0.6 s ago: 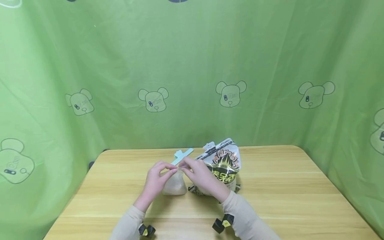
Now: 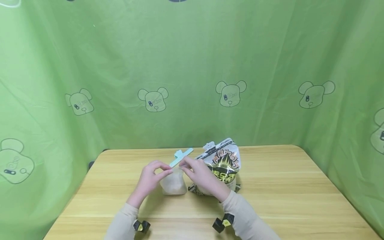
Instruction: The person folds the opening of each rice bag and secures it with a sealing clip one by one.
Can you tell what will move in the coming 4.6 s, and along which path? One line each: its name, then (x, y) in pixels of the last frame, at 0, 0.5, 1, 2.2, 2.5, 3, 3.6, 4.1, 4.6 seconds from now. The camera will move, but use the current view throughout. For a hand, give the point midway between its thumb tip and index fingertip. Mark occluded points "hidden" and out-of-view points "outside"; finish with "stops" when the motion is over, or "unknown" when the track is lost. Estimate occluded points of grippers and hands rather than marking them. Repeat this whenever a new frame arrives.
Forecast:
left hand: (182, 169) (176, 171) (173, 172) (167, 165) (169, 159) (176, 150) (179, 148) (185, 151) (188, 154)

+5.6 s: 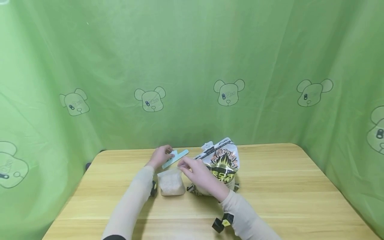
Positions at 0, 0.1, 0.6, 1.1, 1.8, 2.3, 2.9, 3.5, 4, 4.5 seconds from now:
light blue sealing clip: (176, 159) (175, 159) (172, 159) (168, 158) (157, 156) (149, 157) (144, 160) (143, 161) (144, 162) (146, 166)
left hand: (184, 152) (183, 152) (182, 153) (177, 152) (165, 153) (157, 154) (151, 155) (150, 156) (150, 159) (151, 162)

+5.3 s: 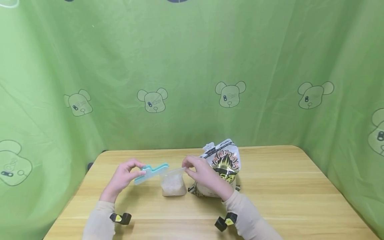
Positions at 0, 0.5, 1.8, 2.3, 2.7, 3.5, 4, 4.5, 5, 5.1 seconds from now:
light blue sealing clip: (151, 173) (152, 174) (160, 174) (162, 173) (162, 172) (162, 173) (164, 173) stops
left hand: (156, 169) (158, 170) (166, 172) (167, 172) stops

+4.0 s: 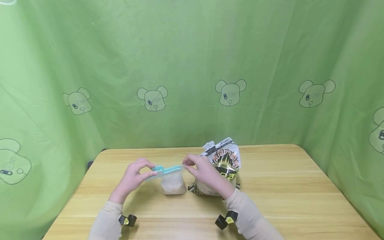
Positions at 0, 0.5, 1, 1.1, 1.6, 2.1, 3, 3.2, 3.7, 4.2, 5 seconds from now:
light blue sealing clip: (164, 172) (165, 172) (166, 171) (166, 171) (167, 171) (168, 170) (169, 170) (169, 170) (170, 169) (172, 169) (174, 168)
left hand: (167, 170) (168, 170) (169, 170) (169, 170) (170, 169) (171, 169) (172, 169) (171, 169) (172, 169) (174, 169) (176, 169)
right hand: (193, 164) (193, 165) (194, 165) (194, 165) (195, 164) (195, 164) (196, 162) (198, 160) stops

